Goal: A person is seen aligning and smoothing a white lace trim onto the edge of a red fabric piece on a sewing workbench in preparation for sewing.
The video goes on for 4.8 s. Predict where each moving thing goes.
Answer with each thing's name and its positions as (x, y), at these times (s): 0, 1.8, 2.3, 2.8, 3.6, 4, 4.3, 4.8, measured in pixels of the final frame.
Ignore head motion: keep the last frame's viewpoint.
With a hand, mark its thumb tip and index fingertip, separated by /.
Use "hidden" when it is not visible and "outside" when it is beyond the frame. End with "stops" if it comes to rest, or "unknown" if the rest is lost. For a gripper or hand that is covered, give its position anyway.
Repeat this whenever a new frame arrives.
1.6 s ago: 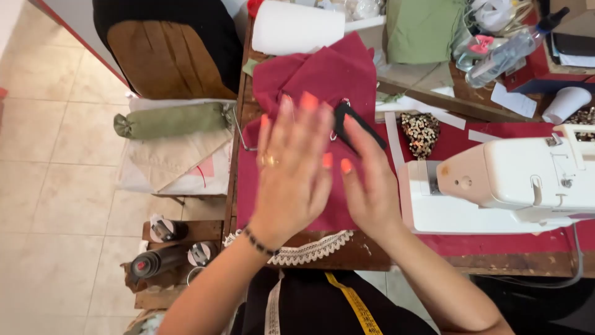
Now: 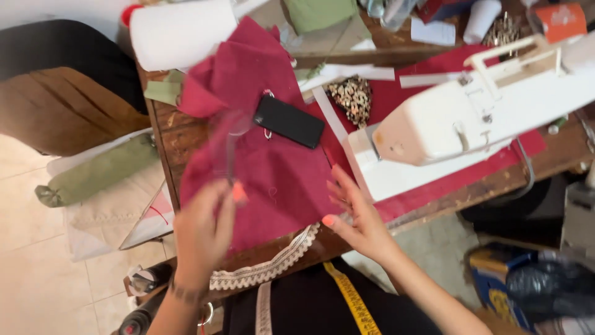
white lace trim: (271, 269) (271, 269) (271, 269) (271, 269) (281, 242) (280, 252) (298, 248) (284, 248)

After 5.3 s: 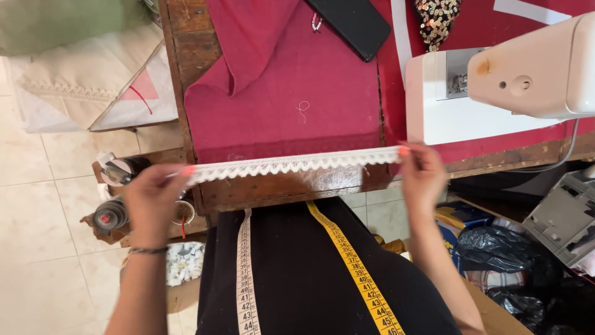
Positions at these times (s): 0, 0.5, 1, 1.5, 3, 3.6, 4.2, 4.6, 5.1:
white lace trim: (293, 165) (291, 159) (284, 163) (282, 163) (287, 156) (290, 157) (307, 155) (353, 139) (391, 112)
black smartphone: (351, 19) (351, 19) (351, 19) (351, 19) (351, 19) (351, 19) (351, 19) (344, 19) outside
left hand: (197, 175)/(191, 167) (212, 165)/(195, 158) (204, 175)/(189, 165) (209, 173)/(205, 171) (209, 163)/(199, 165) (214, 165)/(192, 160) (328, 77)/(347, 50) (335, 22)/(370, 4) outside
right hand: (397, 152)/(400, 147) (374, 144)/(380, 138) (370, 146)/(378, 137) (372, 145)/(378, 136) (376, 139)/(381, 136) (371, 146)/(381, 134) (370, 144)/(377, 137) (371, 148)/(377, 138) (373, 152)/(377, 133)

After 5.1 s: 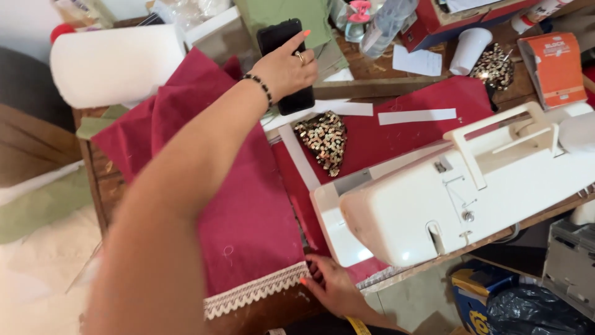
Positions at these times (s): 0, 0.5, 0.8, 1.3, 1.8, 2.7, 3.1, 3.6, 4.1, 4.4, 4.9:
white lace trim: (240, 297) (263, 268) stops
black smartphone: (286, 67) (291, 86) (292, 87) (292, 82) (304, 86) (295, 94) (288, 86) (291, 87) (290, 89) (291, 88) (290, 94)
left hand: (274, 90)/(316, 79) (303, 99)/(316, 88) (301, 84)/(275, 56) (311, 75)/(276, 45) (318, 96)/(329, 63) (281, 98)/(320, 84) (319, 124)/(343, 112) (321, 111)/(295, 75) (320, 117)/(270, 85) (322, 116)/(270, 83) (320, 131)/(278, 95)

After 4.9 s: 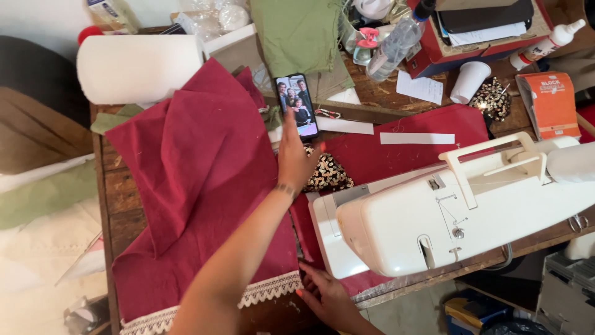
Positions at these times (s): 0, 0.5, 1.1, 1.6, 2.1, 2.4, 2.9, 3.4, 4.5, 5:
white lace trim: (246, 295) outside outside outside (185, 330) (228, 325) stops
sequined pincushion: (326, 173) (326, 173) (326, 173) (326, 173) (326, 173) (326, 173) (315, 150) hidden (321, 157) (314, 168)
sequined pincushion: (491, 100) (491, 100) (491, 100) (491, 100) (491, 100) (491, 100) (491, 100) (499, 99) (581, 198) (400, 263)
left hand: (324, 149)/(286, 111) (257, 284)/(257, 260) (287, 277)/(288, 269) (292, 273)/(285, 270) (291, 268)/(289, 262) (301, 193)/(293, 179) (328, 177)/(307, 161) unknown
right hand: (299, 293)/(300, 264) (297, 281)/(302, 263) (298, 280)/(303, 267) (299, 281)/(302, 267) (356, 313)/(366, 298) (430, 287)/(440, 276) (554, 220)/(558, 215) (509, 121)/(523, 107) outside (422, 259)/(426, 257)

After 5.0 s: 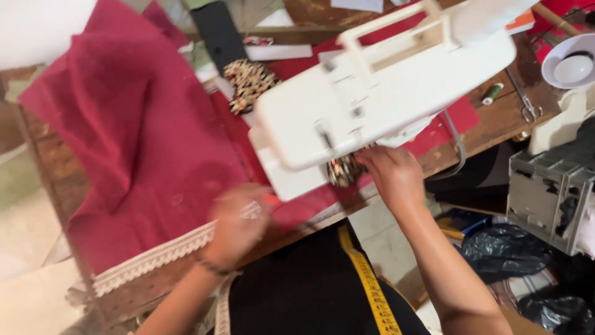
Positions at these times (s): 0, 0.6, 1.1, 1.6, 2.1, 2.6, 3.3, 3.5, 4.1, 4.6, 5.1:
white lace trim: (177, 249) (177, 249) (177, 249) (144, 257) (145, 254) (147, 253) (156, 251) (157, 251) (164, 253) (162, 267) (175, 261)
small sewing pin: hidden hidden (307, 218) (255, 207) (258, 206) (259, 205) (257, 205) (255, 208) hidden hidden hidden
left hand: (273, 205)/(272, 190) (332, 169)/(328, 158) (257, 253)/(263, 240) (247, 233)/(246, 218) (251, 240)/(245, 219) (248, 240)/(242, 221) (247, 240)/(242, 221) (248, 239)/(243, 221) (147, 267)/(125, 243) (123, 300)/(108, 280) (125, 292)/(111, 287)
right hand: (363, 158)/(365, 155) (367, 147)/(369, 146) (318, 216)/(318, 210) (258, 209)/(260, 208) (260, 208)/(263, 208) (262, 207)/(264, 207) (260, 206)/(261, 204) (259, 210)/(261, 208) (232, 214)/(237, 212) (240, 219)/(242, 217) (260, 225)/(262, 222)

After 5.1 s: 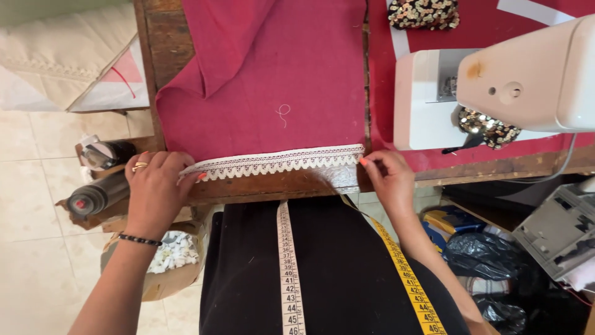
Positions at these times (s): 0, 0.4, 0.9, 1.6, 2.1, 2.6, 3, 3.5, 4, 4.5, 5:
white lace trim: (270, 163) (269, 163) (266, 162) (271, 160) (269, 159) (266, 161) (266, 165) (261, 175) (267, 173) stops
red fabric piece: (270, 72) (270, 72) (270, 72) (270, 72) (270, 72) (267, 67) (270, 74) (272, 88) stops
left hand: (199, 174)/(187, 163) (197, 174)/(183, 166) (190, 176)/(180, 169) (185, 170)/(170, 171) (185, 171)/(179, 166) (186, 147)/(166, 140) (182, 156)/(170, 158) (312, 196)/(324, 182) (345, 200)/(356, 177) stops
right hand: (363, 160)/(367, 157) (372, 157)/(373, 148) (354, 148)/(362, 145) (357, 142)/(365, 138) (356, 140)/(363, 136) (356, 126)/(366, 109) (355, 140)/(359, 133) (366, 155)/(372, 149) (357, 163)/(363, 156) (363, 165)/(368, 161) (365, 160)/(371, 157)

